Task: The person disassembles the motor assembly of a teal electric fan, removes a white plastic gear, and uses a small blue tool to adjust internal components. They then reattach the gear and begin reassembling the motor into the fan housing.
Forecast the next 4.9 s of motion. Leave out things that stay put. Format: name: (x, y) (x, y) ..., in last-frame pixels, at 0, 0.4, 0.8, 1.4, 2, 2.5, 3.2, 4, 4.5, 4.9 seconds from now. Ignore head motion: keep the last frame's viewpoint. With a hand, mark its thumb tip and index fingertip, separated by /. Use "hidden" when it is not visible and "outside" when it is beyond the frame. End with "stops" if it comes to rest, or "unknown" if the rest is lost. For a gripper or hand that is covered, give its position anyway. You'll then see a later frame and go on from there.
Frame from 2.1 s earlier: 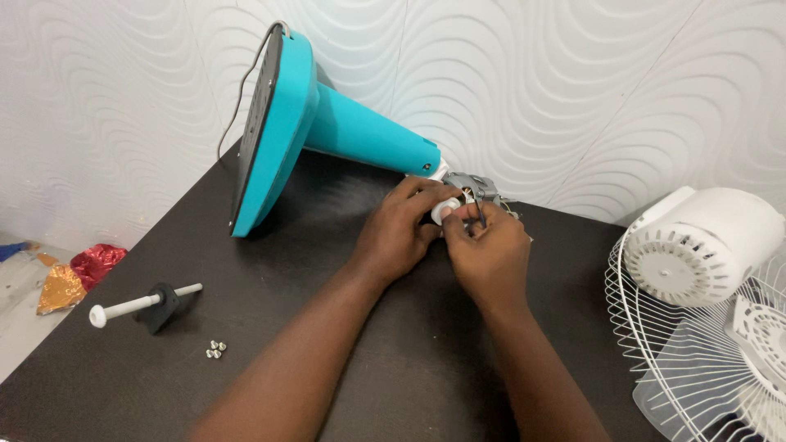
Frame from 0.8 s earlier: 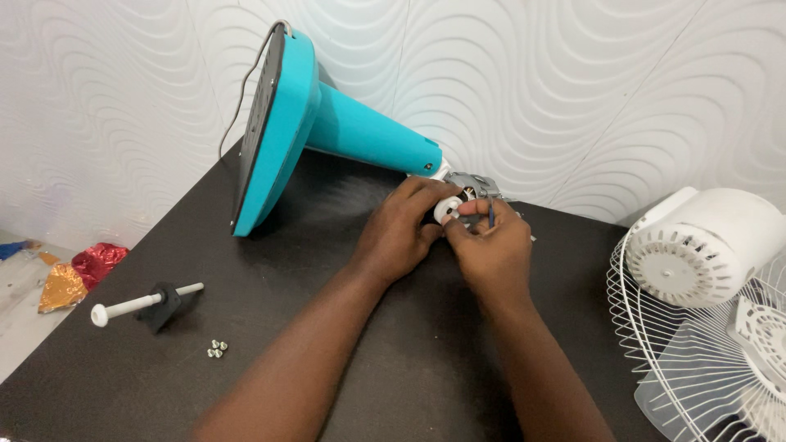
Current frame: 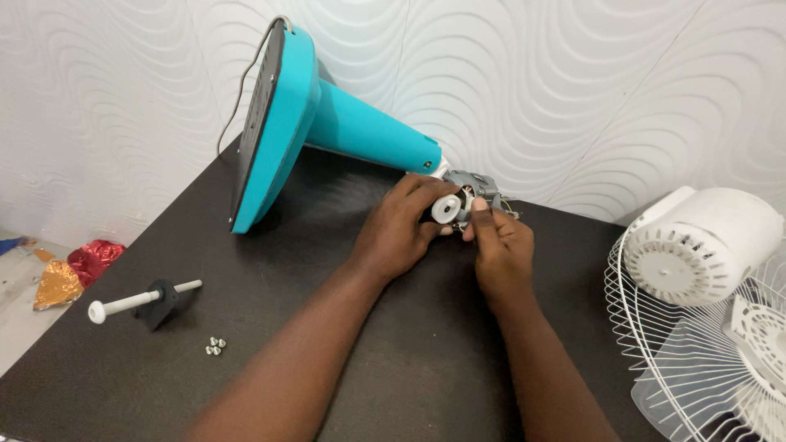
thin blue screwdriver: (511, 199) (522, 193) (561, 223) (530, 219) (535, 218) (529, 219) (525, 219) hidden hidden hidden
small silver screw: (299, 293) (210, 339) stops
left hand: (445, 224)/(455, 185) (449, 230)/(455, 187) (448, 236)/(456, 189) (442, 243)/(452, 183) (539, 394)/(543, 361) (529, 367)/(522, 354) (415, 283)/(414, 274) (198, 341)/(192, 328) (206, 319)/(199, 313) (213, 316)/(208, 312)
right hand: (479, 206)/(471, 239) (516, 181)/(503, 224) (531, 202)/(540, 242) (494, 231)/(524, 242) (499, 231)/(528, 239) (496, 229)/(525, 240) (494, 227)/(523, 240) (495, 224)/(523, 239) stops

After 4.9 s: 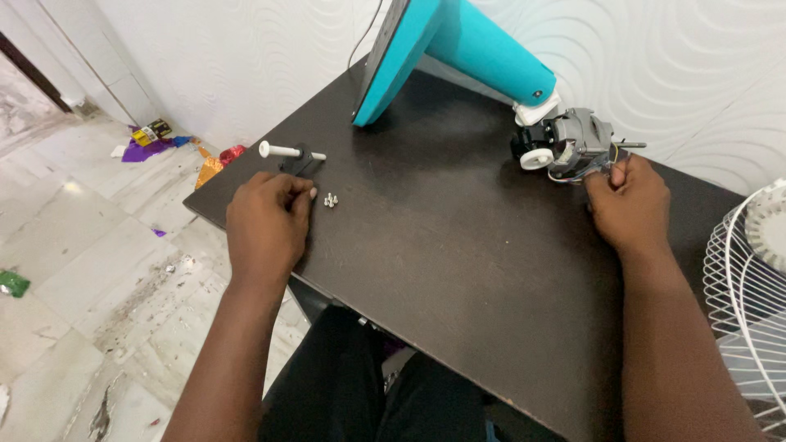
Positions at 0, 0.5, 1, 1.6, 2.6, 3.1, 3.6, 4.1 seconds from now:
white plastic gear: (536, 158) (536, 158) (536, 158) (533, 150) (528, 156) (529, 155) (526, 158) (518, 167)
left hand: (310, 192)/(306, 188) (312, 194)/(307, 190) (411, 168)/(405, 159) (525, 157)/(522, 141) (521, 156)/(519, 144) (521, 156)/(520, 143) (519, 161)/(517, 148) (509, 164)/(511, 150)
right hand: (592, 171)/(617, 189) (594, 172)/(619, 189) (594, 170)/(617, 187) (589, 167)/(620, 185) (569, 166)/(570, 169) (542, 199)/(549, 185) (534, 177)/(543, 164) (533, 165)/(542, 150)

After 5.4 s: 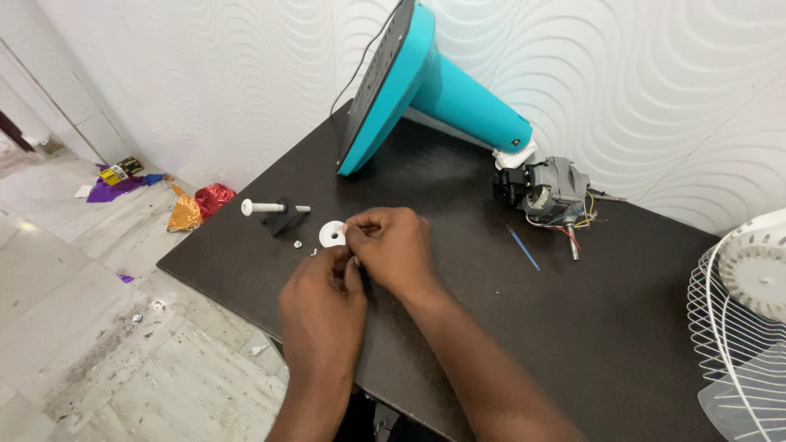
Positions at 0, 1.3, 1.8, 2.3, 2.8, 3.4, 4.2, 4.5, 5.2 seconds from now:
white plastic gear: (334, 235) (336, 253) stops
thin blue screwdriver: (523, 248) (523, 248) (523, 248) (523, 248) (523, 248) (520, 250) (516, 253) (506, 249) (500, 248)
left hand: (352, 265)/(345, 255) (512, 217)/(505, 178) (529, 233)/(512, 217) (513, 198)/(503, 194) (503, 187)/(496, 185) (502, 186)/(496, 182) (503, 188)/(497, 185) (502, 199)/(488, 192) (472, 252)/(468, 243)
right hand: (348, 227)/(350, 225) (586, 183)/(587, 185) (607, 204)/(612, 210) (584, 195)/(577, 217) (535, 212)/(537, 231) (524, 259)/(526, 256) (535, 259)/(527, 258) (518, 254)/(517, 252) (511, 252)/(512, 251)

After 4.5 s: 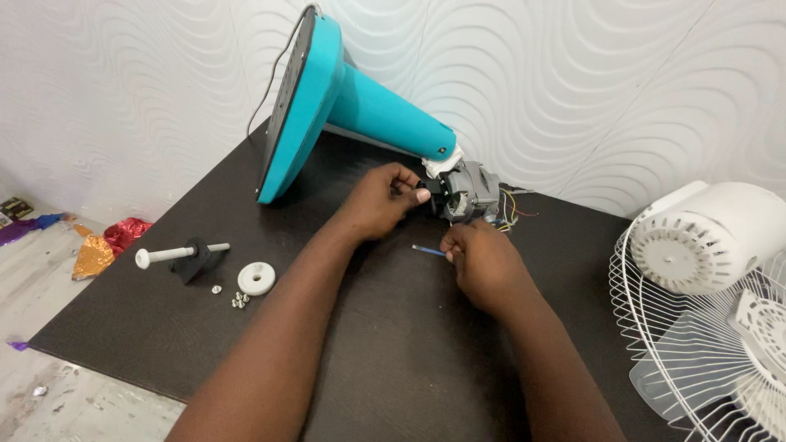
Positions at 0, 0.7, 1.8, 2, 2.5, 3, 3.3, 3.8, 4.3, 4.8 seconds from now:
thin blue screwdriver: (431, 250) (425, 250) (463, 216) (467, 220) (472, 225) (474, 225) (483, 219) (487, 218) (484, 211) (482, 218)
left hand: (429, 198)/(416, 192) (406, 254)/(402, 245) (448, 216)/(435, 211) (445, 206)/(437, 201) (456, 210)/(447, 202) (457, 211)/(447, 201) (457, 214)/(445, 203) (466, 226)/(452, 203) stops
right hand: (450, 251)/(449, 249) (443, 250)/(444, 248) (471, 229)/(473, 233) (471, 235)/(470, 242) (477, 239)/(480, 251) (481, 238)/(485, 249) (497, 222)/(491, 220) (500, 215)/(495, 208) (494, 205)/(492, 201) (496, 206)/(495, 204)

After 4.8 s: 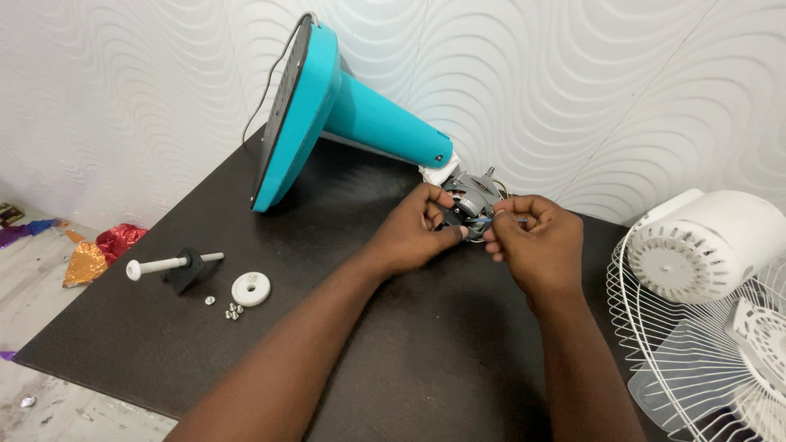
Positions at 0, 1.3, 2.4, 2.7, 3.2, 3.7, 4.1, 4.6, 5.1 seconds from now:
left hand: (464, 234)/(449, 207) (464, 228)/(449, 205) (473, 233)/(463, 204) (473, 232)/(465, 204) (478, 232)/(469, 204) (476, 229)/(468, 204) (474, 230)/(468, 204) (476, 230)/(467, 205) (490, 240)/(480, 213)
right hand: (497, 211)/(496, 209) (492, 207)/(488, 205) (503, 201)/(497, 208) (504, 202)/(497, 209) (502, 198)/(495, 208) (505, 201)/(496, 208) (501, 200)/(498, 208) (495, 195)/(496, 204) (514, 199)/(502, 209)

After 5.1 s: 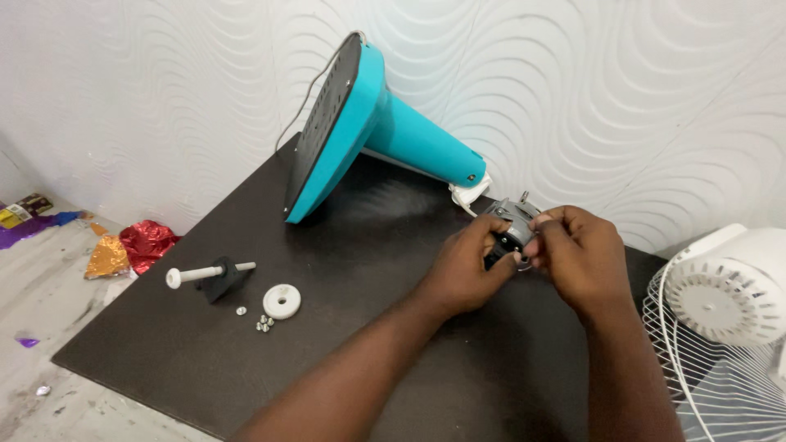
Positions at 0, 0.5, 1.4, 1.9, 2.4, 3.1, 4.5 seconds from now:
right hand: (544, 219)/(530, 228) (572, 210)/(546, 232) (558, 214)/(539, 236) (555, 213)/(537, 234) (547, 226)/(535, 231) (541, 221)/(530, 227) (514, 222)/(522, 230)

